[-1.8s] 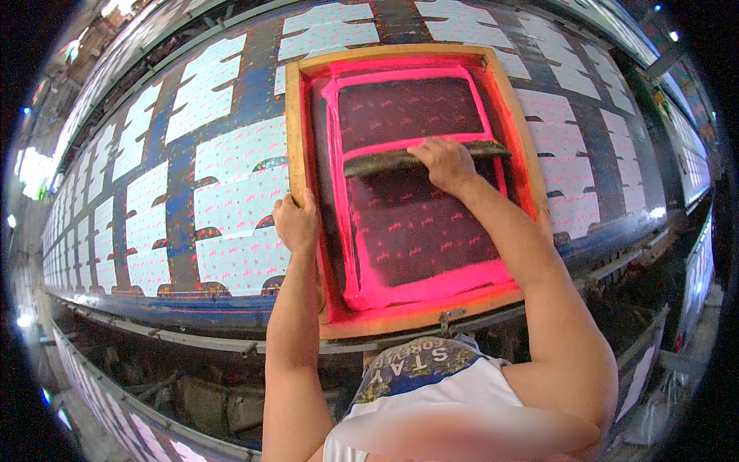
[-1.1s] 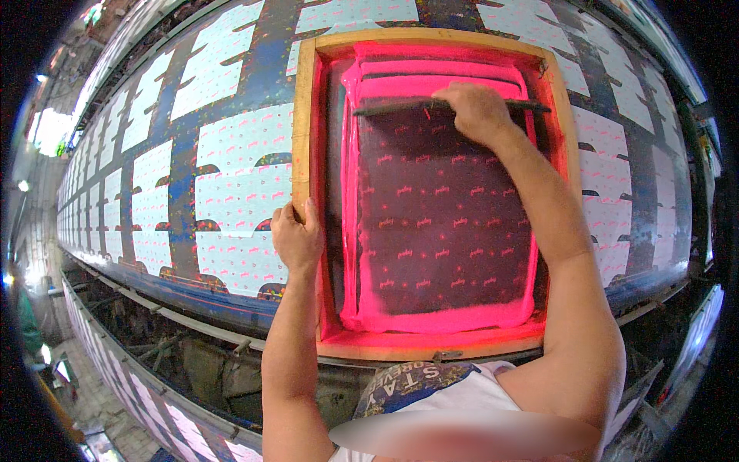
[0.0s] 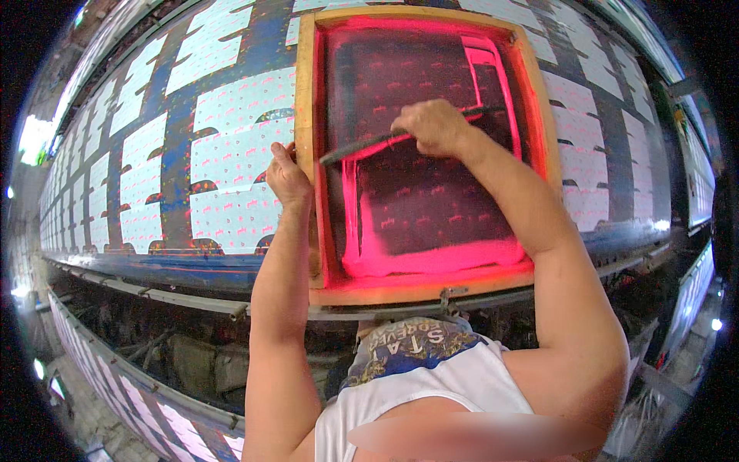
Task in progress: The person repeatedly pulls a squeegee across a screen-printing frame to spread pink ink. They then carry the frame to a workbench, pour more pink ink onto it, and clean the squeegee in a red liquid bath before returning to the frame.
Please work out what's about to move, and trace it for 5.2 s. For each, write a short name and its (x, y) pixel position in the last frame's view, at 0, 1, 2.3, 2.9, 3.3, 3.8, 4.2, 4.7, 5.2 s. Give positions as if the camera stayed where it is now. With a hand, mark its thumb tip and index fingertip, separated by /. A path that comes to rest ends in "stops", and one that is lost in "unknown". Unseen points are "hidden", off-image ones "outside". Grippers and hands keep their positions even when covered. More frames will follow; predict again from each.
wooden screen-printing frame with pink ink: (424, 154) (427, 154) (422, 143) (428, 154) (432, 157) (435, 145) (455, 148) (463, 150) (448, 165)
dark paint-stained squeegee: (410, 134) (443, 239) (454, 40) (481, 151) (460, 232) (452, 267) (454, 269) (460, 274) (440, 308)
left hand: (271, 142)/(297, 142) (291, 135)/(299, 148) (292, 149)/(292, 153) (317, 141)/(296, 134) (322, 146)/(300, 140) (313, 145)/(288, 161) (308, 150)/(286, 169) (313, 153)/(289, 171) (245, 171)/(222, 190)
right hand: (416, 133)/(400, 126) (449, 245)/(432, 234) (455, 38)/(447, 31) (483, 156)/(473, 148) (465, 239)/(452, 225) (446, 294)/(450, 269) (553, 211)/(560, 190) (589, 207)/(574, 186) (579, 221)/(578, 185)

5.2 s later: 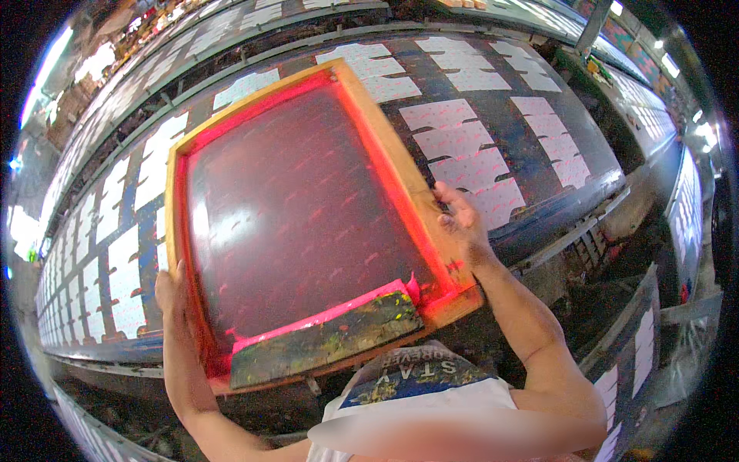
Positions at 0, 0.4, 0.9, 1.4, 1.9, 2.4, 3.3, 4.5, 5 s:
wooden screen-printing frame with pink ink: (303, 222) (258, 295) (282, 290) (303, 243) (294, 219) (302, 197) (402, 171) (585, 146) (599, 154)
dark paint-stained squeegee: (327, 341) (322, 402) (338, 396) (332, 380) (271, 382) (252, 367) (403, 386) (626, 325) (641, 296)
left hand: (182, 263)/(172, 279) (165, 377)/(159, 378) (186, 369)/(179, 366) (198, 314)/(191, 307) (174, 235)/(170, 225) (189, 187)/(187, 176) (192, 208)/(180, 198) (294, 180)/(238, 170) (394, 219)/(348, 208)
right hand: (436, 217)/(436, 185) (369, 264)/(361, 229) (393, 265)/(387, 231) (449, 273)/(454, 228) (440, 329)/(465, 278) (440, 358)/(473, 301) (604, 278)/(590, 236) (687, 209)/(668, 188) (685, 184)/(667, 168)

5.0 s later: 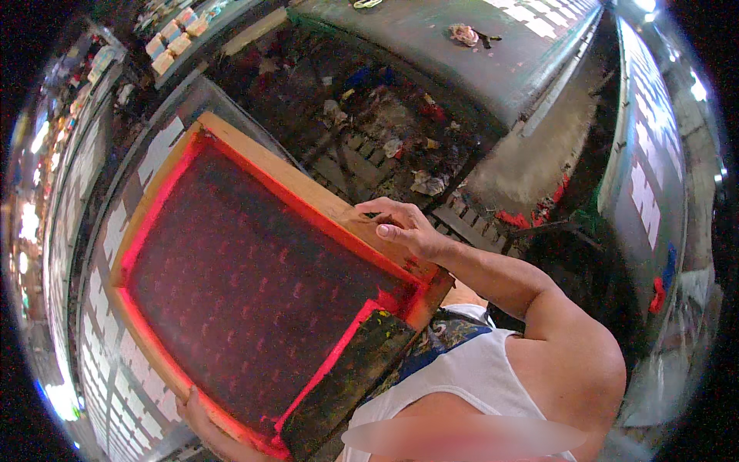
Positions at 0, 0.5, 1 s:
wooden screen-printing frame with pink ink: (256, 281) (338, 206) (337, 121)
dark paint-stained squeegee: (346, 381) (448, 292) (443, 214)
left hand: (193, 389)/(182, 387) (247, 376)/(228, 378) (227, 300)/(212, 307)
right hand: (379, 229)/(357, 210) (463, 126)/(436, 124) (467, 65)/(440, 61)

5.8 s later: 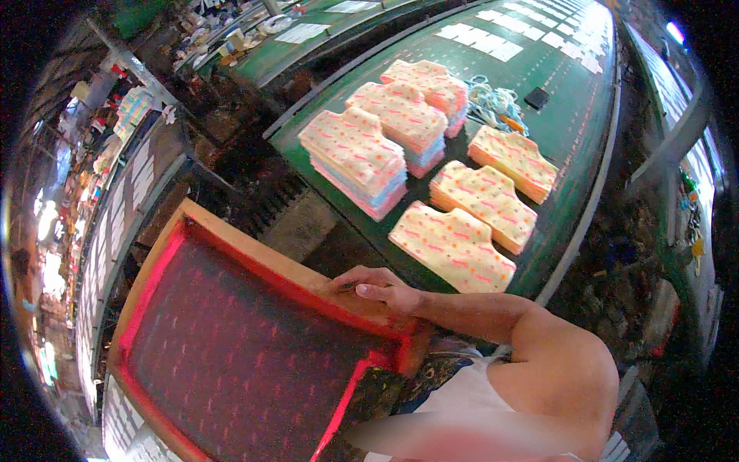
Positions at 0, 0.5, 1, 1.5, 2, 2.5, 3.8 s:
wooden screen-printing frame with pink ink: (248, 352) (181, 307) (159, 226) (161, 189) (175, 109) (211, 69) (210, 49)
dark paint-stained squeegee: (367, 413) (247, 372) (204, 266) (195, 225) (187, 140) (223, 94) (214, 66)
right hand: (356, 288)/(335, 287) (255, 238)/(249, 237) (219, 165)/(217, 172) (208, 130)/(207, 137) (214, 65)/(211, 54) (244, 28)/(247, 16) (230, 22)/(236, 14)

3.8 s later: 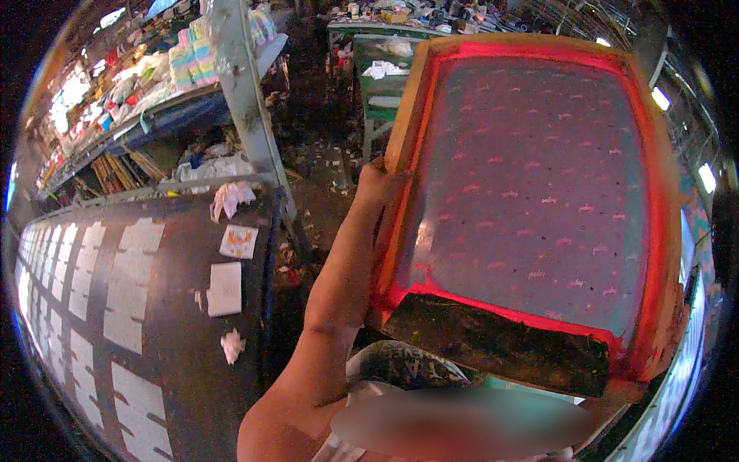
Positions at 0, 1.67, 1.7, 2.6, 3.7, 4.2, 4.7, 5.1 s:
wooden screen-printing frame with pink ink: (531, 199) (360, 21) (355, 19) (227, 35) (122, 164) (99, 191) (77, 185) (65, 189)
dark paint-stained squeegee: (499, 343) (371, 68) (366, 66) (255, 62) (178, 155) (142, 177) (105, 175) (88, 179)
left hand: (411, 173)/(397, 163) (295, 52)/(288, 52) (291, 51)/(284, 52) (166, 101)/(159, 107) (131, 268)/(126, 286) (95, 276)/(91, 288) (65, 245)/(61, 253) (55, 242)/(51, 249)
right hand: (668, 333)/(680, 297) (457, 23)/(453, 12) (454, 22)/(449, 11) (309, 6)/outside (145, 102)/(132, 109) (123, 137)/(115, 145) (104, 140)/(99, 148) (88, 148)/(85, 156)

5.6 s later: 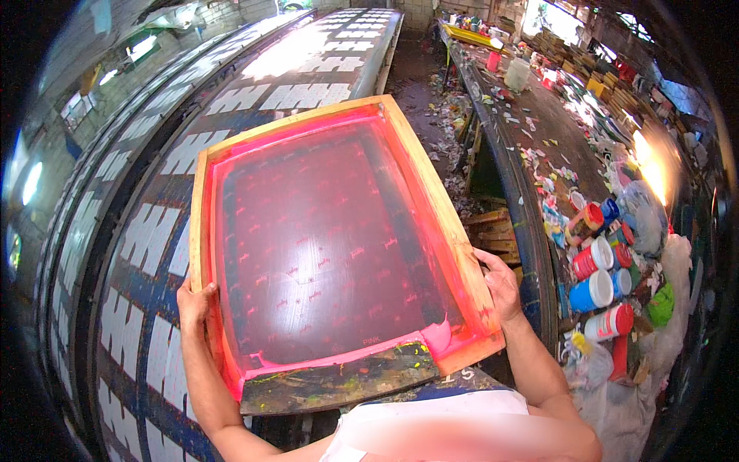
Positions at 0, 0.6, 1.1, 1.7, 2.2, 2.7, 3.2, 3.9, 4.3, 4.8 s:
wooden screen-printing frame with pink ink: (329, 248) (374, 137) (376, 93) (403, 58) (406, 44) (438, 35) (471, 38) (489, 52) (492, 59) (494, 71)
dark paint-stained squeegee: (339, 379) (381, 221) (387, 140) (404, 85) (404, 63) (417, 45) (442, 37) (460, 46) (465, 54) (464, 66)
left hand: (212, 285)/(205, 277) (255, 169)/(249, 166) (280, 123)/(271, 124) (329, 65)/(322, 62) (343, 45)/(338, 44) (394, 22)/(391, 21) (449, 17)/(450, 16) (483, 36)/(485, 36) (488, 47)/(489, 47) (489, 62)/(491, 62)
right hand: (489, 275)/(474, 250) (472, 147)/(462, 138) (450, 93)/(443, 88) (455, 66)/(451, 64) (448, 51)/(446, 51) (465, 52)/(468, 53) (482, 56)/(487, 58) (487, 65)/(492, 68) (490, 72)/(495, 74) (491, 80)/(498, 79)

